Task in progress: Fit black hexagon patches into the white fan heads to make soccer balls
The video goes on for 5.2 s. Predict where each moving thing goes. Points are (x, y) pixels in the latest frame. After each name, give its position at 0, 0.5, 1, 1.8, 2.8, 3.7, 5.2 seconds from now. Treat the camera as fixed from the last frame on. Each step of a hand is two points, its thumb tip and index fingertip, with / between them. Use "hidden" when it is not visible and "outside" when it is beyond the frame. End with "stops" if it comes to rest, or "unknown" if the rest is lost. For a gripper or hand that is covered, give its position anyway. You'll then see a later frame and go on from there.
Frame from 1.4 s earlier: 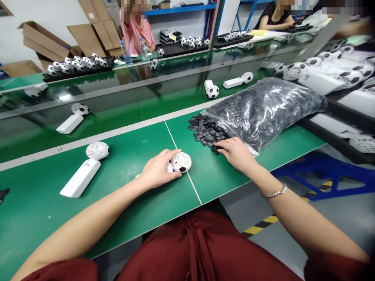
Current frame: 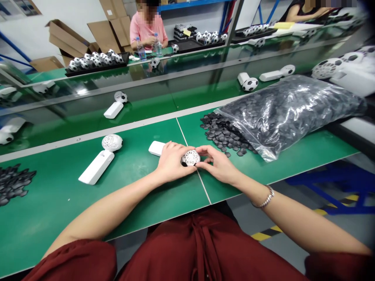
white soccer-ball handheld fan: (179, 155) (185, 153) (182, 154) (183, 151) (174, 150) (165, 142) (136, 99)
white soccer-ball handheld fan: (101, 159) (101, 159) (101, 159) (101, 159) (101, 159) (101, 159) (124, 156)
left hand: (197, 168)/(195, 150) (194, 172)/(197, 151) (188, 172)/(195, 155) (192, 170)/(195, 160) (166, 169)/(176, 153) (173, 161)/(176, 153) (132, 159)/(128, 145)
right hand: (196, 164)/(195, 152) (226, 154)/(228, 154) (200, 168)/(198, 170) (191, 168)/(196, 166) (195, 160)/(193, 162) (174, 156)/(174, 157) (214, 152)/(214, 151)

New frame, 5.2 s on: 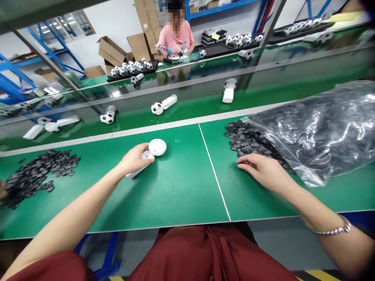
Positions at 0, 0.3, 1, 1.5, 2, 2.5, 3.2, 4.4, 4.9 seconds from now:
white soccer-ball handheld fan: (148, 155) (199, 166) (202, 165) (203, 165) (204, 165) (203, 168) (196, 166) (198, 166) (201, 165)
black hexagon patch: (241, 162) (230, 169) (212, 170) (212, 169) (212, 171) (208, 174) (200, 172) hidden hidden
left hand: (154, 159)/(152, 145) (198, 174)/(203, 152) (211, 173)/(214, 151) (212, 171)/(213, 151) (209, 174)/(215, 152) (202, 173)/(216, 155) (218, 181)/(210, 157) (214, 179)/(214, 162) (210, 189)/(219, 169)
right hand: (239, 163)/(239, 163) (230, 171)/(227, 169) (215, 170)/(218, 166) (231, 156)/(231, 152) (239, 159)/(240, 160) (231, 160)/(231, 161) (216, 174)/(214, 176) (213, 175)/(217, 167) (242, 159)/(238, 160)

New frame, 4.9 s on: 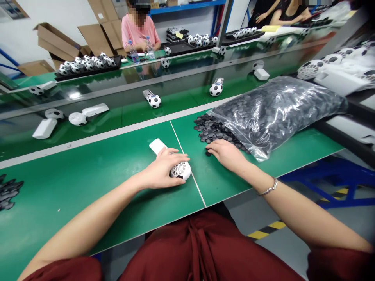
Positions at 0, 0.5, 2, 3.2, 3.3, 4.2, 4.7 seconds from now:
white soccer-ball handheld fan: (172, 162) (170, 157) (168, 153) (171, 157) (172, 157) (160, 159) (163, 157)
black hexagon patch: (209, 153) (193, 158) (182, 171) hidden hidden hidden hidden
left hand: (185, 183)/(191, 162) (174, 178)/(185, 158) (181, 175)/(185, 163) (172, 177)/(174, 155) (174, 176)/(174, 155) (173, 170)/(174, 157) (173, 171)/(175, 156)
right hand: (211, 149)/(207, 150) (196, 157)/(191, 157) (179, 173)/(186, 171) (200, 160)/(202, 162) (198, 162)/(196, 162) (171, 165)/(173, 167) (171, 165)/(175, 164)

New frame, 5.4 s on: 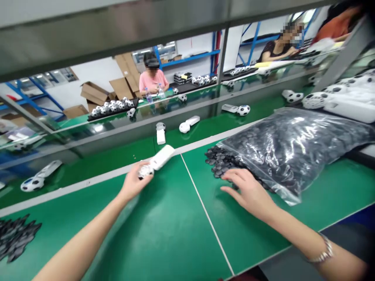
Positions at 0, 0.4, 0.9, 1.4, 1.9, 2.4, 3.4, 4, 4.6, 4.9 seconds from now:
white soccer-ball handheld fan: (156, 162) (88, 175) stops
white soccer-ball handheld fan: (189, 124) (189, 124) (195, 124) (156, 170) (172, 195) (192, 196) (195, 200) (189, 199) (183, 193) (182, 194)
black hexagon patch: hidden hidden hidden hidden (234, 190) (223, 200) (205, 218) (200, 218) (189, 217) (187, 217)
black hexagon patch: hidden hidden hidden hidden hidden hidden hidden (230, 190) (209, 205) (207, 205)
left hand: (152, 175)/(150, 164) (157, 139)/(149, 129) (202, 129)/(202, 122) (167, 187)/(168, 173) (165, 222)/(182, 204) (208, 226)/(200, 189) (206, 221)/(199, 193) (191, 216)/(201, 194) (180, 207)/(197, 193) (178, 208)/(195, 193)
right hand: (223, 188)/(222, 181) (242, 186)/(240, 180) (247, 187)/(245, 178) (244, 190)/(238, 188) (238, 189)/(236, 191) (224, 200)/(224, 199) (207, 218)/(202, 202) (232, 192)/(230, 190) (223, 200)/(220, 201) (210, 208)/(206, 205)

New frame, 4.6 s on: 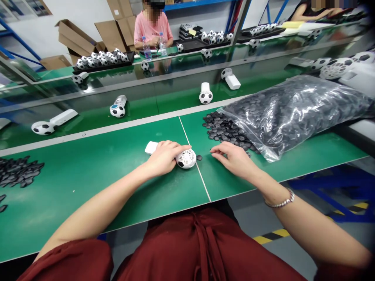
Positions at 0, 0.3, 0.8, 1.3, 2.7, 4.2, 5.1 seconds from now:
white soccer-ball handheld fan: (176, 155) (174, 155) (173, 155) (172, 155) (171, 154) (177, 149) (183, 152)
black hexagon patch: (199, 158) (197, 158) (206, 157) (198, 161) (187, 162) hidden hidden
left hand: (173, 157)/(191, 148) (171, 157)/(188, 148) (171, 156)/(188, 147) (185, 171)/(189, 146) (189, 167)/(186, 148) (190, 170)/(191, 158) (177, 174)/(186, 158)
right hand: (213, 154)/(210, 155) (200, 160)/(196, 159) (207, 160)/(201, 157) (201, 162)/(199, 163) (200, 153)/(202, 153) (200, 155)/(202, 156) (205, 159)/(199, 158)

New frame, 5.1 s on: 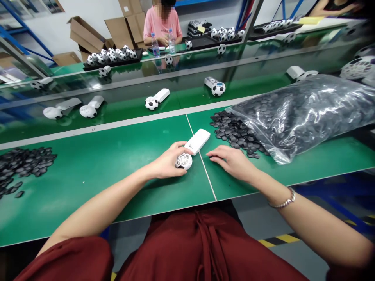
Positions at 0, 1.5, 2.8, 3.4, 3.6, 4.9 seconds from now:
white soccer-ball handheld fan: (192, 149) (191, 152) (166, 93) (181, 90) stops
white soccer-ball handheld fan: (92, 106) (92, 106) (92, 106) (150, 98) (158, 123) (196, 148)
left hand: (184, 172)/(193, 155) (186, 172)/(191, 156) (169, 100)/(166, 96) (153, 115)/(153, 106) (164, 141)/(160, 129) (199, 163)/(200, 141)
right hand: (212, 157)/(206, 157) (195, 164)/(192, 166) (245, 153)/(246, 145) (250, 152)/(244, 149) (242, 153)/(234, 151) (200, 159)/(205, 153)

